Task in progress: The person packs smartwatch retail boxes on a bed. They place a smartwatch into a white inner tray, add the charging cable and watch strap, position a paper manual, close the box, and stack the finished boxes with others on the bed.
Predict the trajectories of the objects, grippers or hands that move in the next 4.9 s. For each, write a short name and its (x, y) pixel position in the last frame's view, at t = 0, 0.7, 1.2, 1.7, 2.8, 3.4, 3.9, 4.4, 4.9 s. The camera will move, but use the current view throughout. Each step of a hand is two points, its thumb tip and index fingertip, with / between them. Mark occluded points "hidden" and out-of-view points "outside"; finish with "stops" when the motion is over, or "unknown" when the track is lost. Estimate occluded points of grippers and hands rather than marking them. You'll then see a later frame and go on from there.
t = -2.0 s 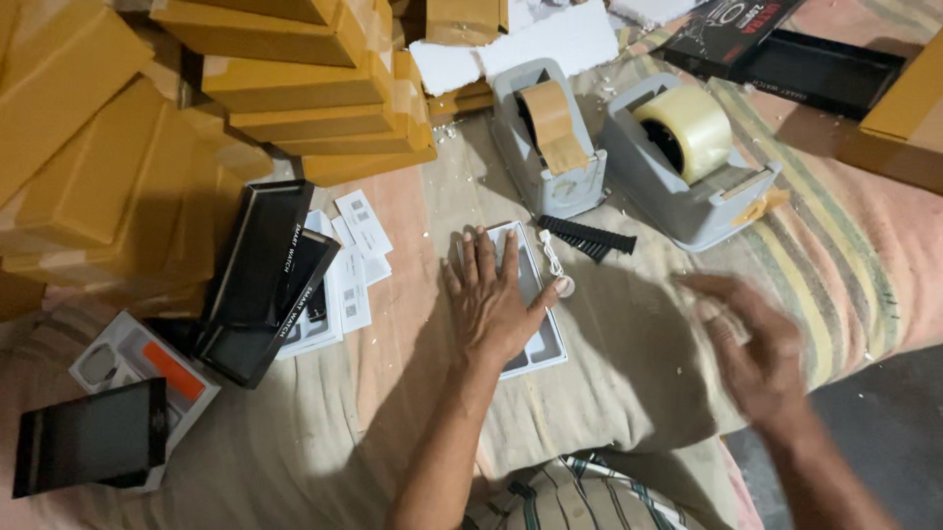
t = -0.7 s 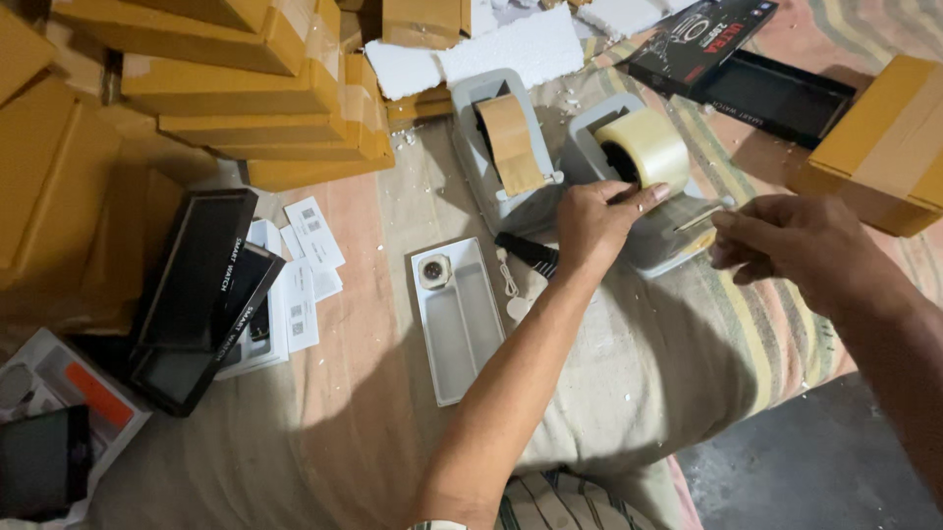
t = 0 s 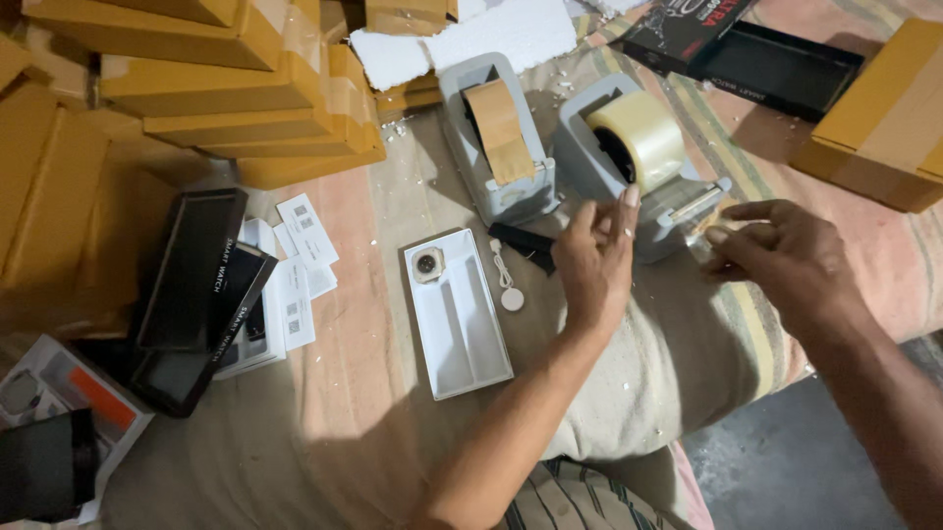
white charging cable with round puck: (505, 277) (505, 277) (505, 277) (505, 277) (440, 330) (439, 330) (445, 331) (410, 348) (410, 348)
strip of clear tape: (703, 243) (715, 226) (693, 263) (679, 318) (681, 310) (678, 308) (646, 336) (517, 298) (456, 286)
left hand: (640, 198)/(631, 220) (710, 222)/(715, 238) (703, 263)/(699, 280) (483, 280)/(482, 271) (457, 329)/(439, 335) (451, 325)/(433, 336) (459, 319)/(444, 330) (414, 364)/(408, 356) (460, 385)/(441, 355)
right hand: (719, 235)/(727, 219) (712, 241)/(706, 237) (710, 276)/(703, 254) (689, 339)/(685, 307) (690, 327)/(687, 333) (687, 325)/(682, 337) (664, 346)/(678, 297) (533, 323)/(529, 256) (473, 311)/(466, 251)

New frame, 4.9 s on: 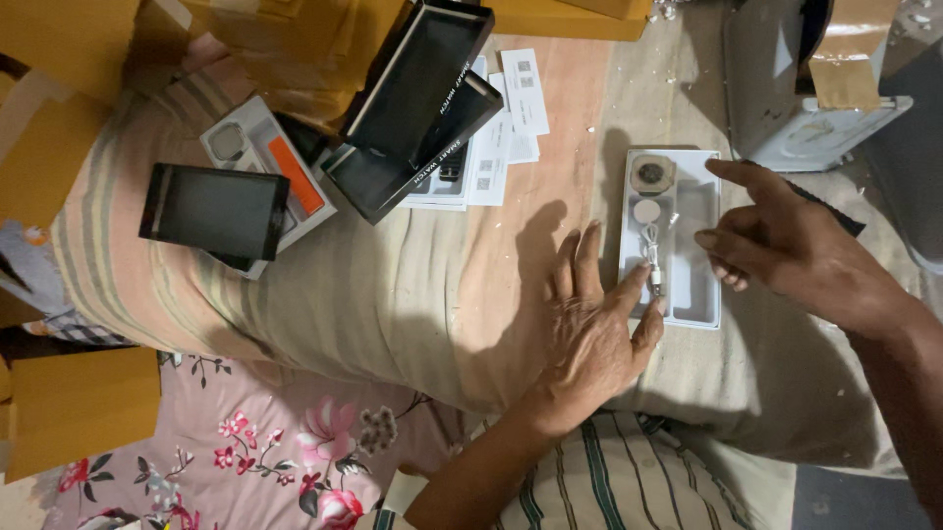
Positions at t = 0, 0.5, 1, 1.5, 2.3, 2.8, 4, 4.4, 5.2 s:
strip of clear tape: (695, 206) (659, 200) (649, 207) (648, 206) (643, 214) (643, 209) hidden (632, 209) (634, 222)
left hand: (658, 309)/(642, 271) (679, 319)/(668, 271) (674, 329)/(667, 277) (677, 327)/(668, 274) (666, 327)/(659, 284) (633, 289)/(626, 241) (654, 267)/(639, 257) (638, 268)/(626, 256) (637, 252)/(623, 239)
right hand: (712, 239)/(721, 173) (665, 233)/(670, 166) (652, 237)/(650, 170) (645, 237)/(649, 169) (641, 256)/(656, 166) (654, 229)/(658, 207) (620, 233)/(649, 170) (652, 176)/(646, 166) (668, 286)/(643, 257)

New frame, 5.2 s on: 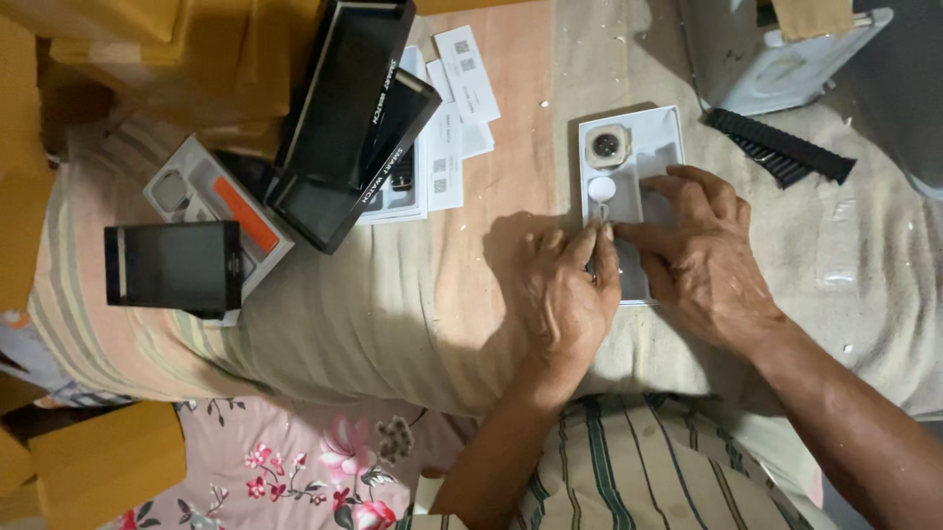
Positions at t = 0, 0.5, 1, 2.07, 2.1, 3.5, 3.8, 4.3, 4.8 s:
left hand: (608, 232)/(593, 220) (611, 268)/(602, 219) (615, 273)/(609, 220) (640, 281)/(616, 241) (640, 281)/(615, 242) (578, 300)/(568, 233) (545, 302)/(545, 240) (564, 298)/(569, 240) (568, 299)/(575, 245)
right hand: (649, 261)/(618, 234) (648, 264)/(614, 235) (654, 268)/(637, 243) (669, 259)/(662, 236) (670, 258)/(662, 236) (576, 290)/(591, 204) (620, 296)/(643, 208) (584, 327)/(626, 237) (577, 326)/(611, 227)

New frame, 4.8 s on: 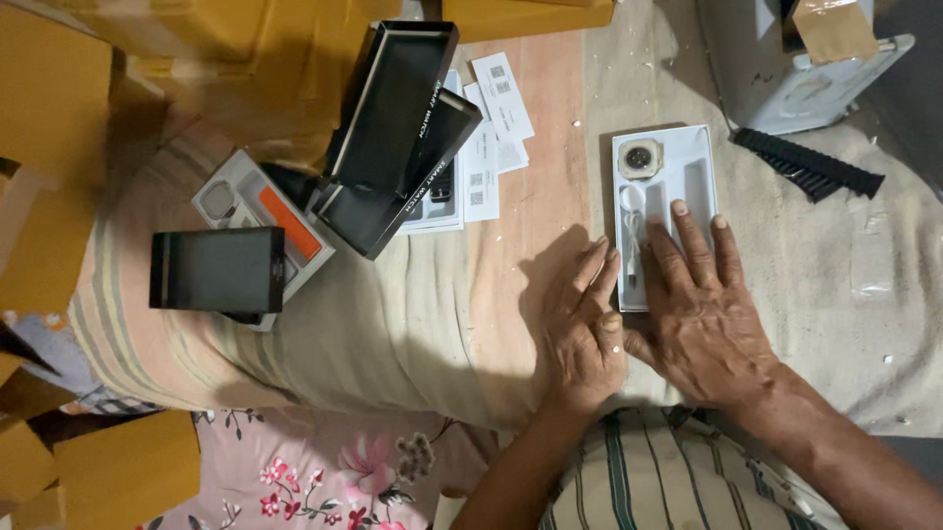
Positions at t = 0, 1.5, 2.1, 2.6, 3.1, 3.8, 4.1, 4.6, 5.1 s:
long black ribbed strap half: (807, 160) (807, 160) (807, 160) (817, 162) (872, 255) outside outside (891, 282) (845, 273)
short black strap half with buckle: (803, 178) (803, 178) (803, 178) (798, 172) (823, 234) (866, 263) (842, 262) (793, 294) (804, 243)
left hand: (614, 306)/(617, 255) (619, 303)/(615, 251) (613, 294)/(614, 251) (748, 361)/(757, 330) (820, 336)/(806, 307) (857, 277)/(894, 248) (850, 262)/(855, 252) (816, 285)/(805, 283) (833, 226)/(811, 228)
right hand: (615, 338)/(648, 240) (621, 308)/(627, 224) (618, 321)/(621, 235) (828, 211)/(847, 170) (870, 297)/(901, 262) outside outside outside (837, 253)/(869, 249)

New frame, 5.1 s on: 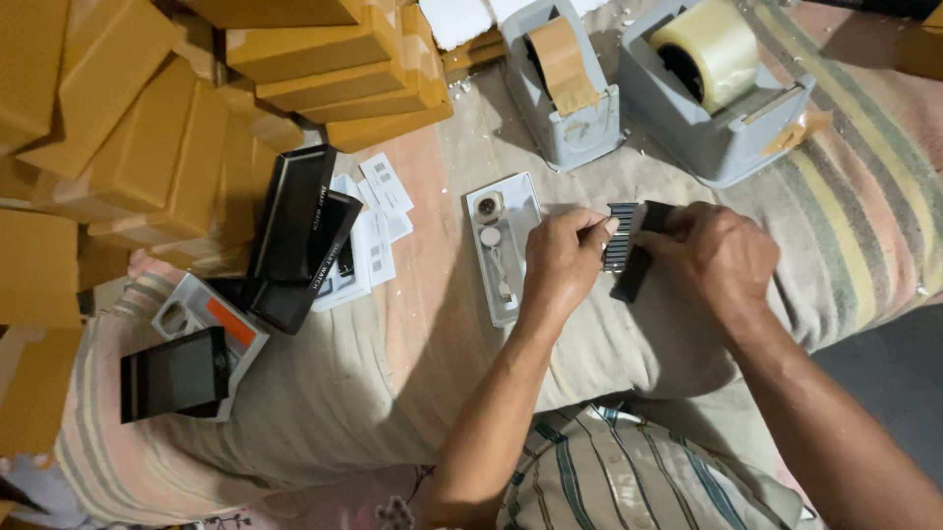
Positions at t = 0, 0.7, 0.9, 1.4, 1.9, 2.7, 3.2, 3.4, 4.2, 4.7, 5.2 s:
long black ribbed strap half: (641, 253) (626, 320) (624, 327) (608, 317) (608, 312) (609, 249) stops
short black strap half with buckle: (619, 238) (586, 318) (598, 323) (606, 314) (607, 305) hidden hidden hidden (603, 234) stops
strip of clear tape: hidden hidden hidden hidden hidden hidden (752, 105) (757, 52) (801, 108) (823, 138) (810, 141)
left hand: (616, 221)/(608, 226) (573, 310)/(580, 304) (582, 314)/(589, 310) (596, 302)/(596, 303) (595, 291)/(586, 300) (646, 177)/(638, 209) (710, 32)/(701, 78) (708, 42)/(698, 74) (732, 91)/(713, 100) (686, 117)/(688, 147) (803, 124)/(802, 163)
right hand: (646, 239)/(674, 230) (644, 308)/(636, 311) (644, 314)/(635, 312) (633, 305)/(624, 304) (626, 305)/(622, 292) (802, 106)/(811, 96) (764, 69)/(765, 74) (789, 41)/(805, 50) (829, 115)/(876, 75) (817, 148)/(848, 116) (800, 158)/(817, 122)

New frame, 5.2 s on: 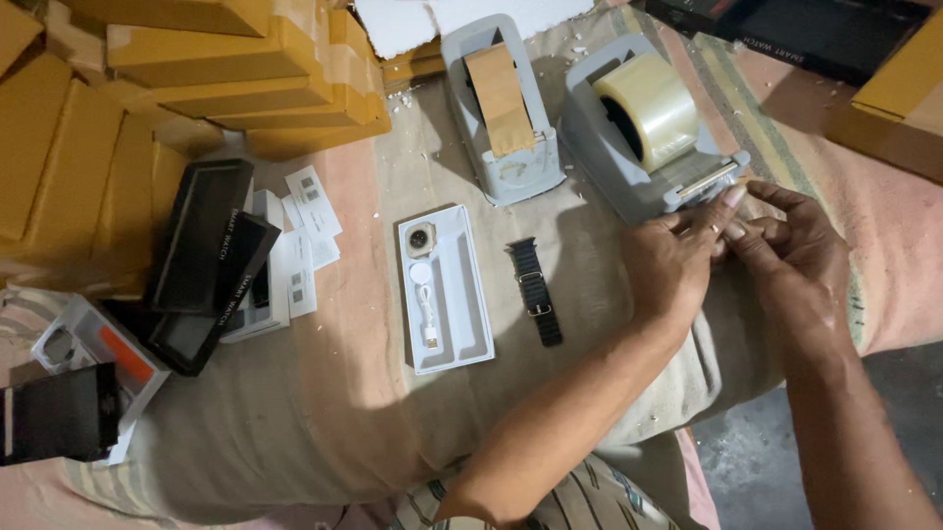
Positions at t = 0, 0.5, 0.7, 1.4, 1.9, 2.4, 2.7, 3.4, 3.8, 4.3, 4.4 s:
strip of clear tape: (741, 209) (730, 228) (696, 273) (471, 264) (463, 262) (470, 263) (470, 262) (455, 256) (454, 261) hidden hidden
left hand: (734, 194)/(732, 228) (723, 217)/(715, 252) (697, 309)/(686, 306) (474, 379)/(425, 335) (474, 376)/(424, 337) (474, 375)/(426, 336) (478, 383)/(436, 318) (524, 369)/(441, 284) (523, 360)/(448, 295) (482, 314)/(458, 280) (482, 313)/(458, 278)
right hand: (729, 226)/(750, 187) (736, 249)/(749, 212) (712, 281)/(715, 248) (485, 289)/(486, 235) (477, 290)/(490, 229) (472, 296)/(490, 227) (472, 297)/(490, 223) (474, 270)/(457, 252) (451, 266)/(473, 230) (420, 282)/(449, 259) (423, 280)/(442, 255)

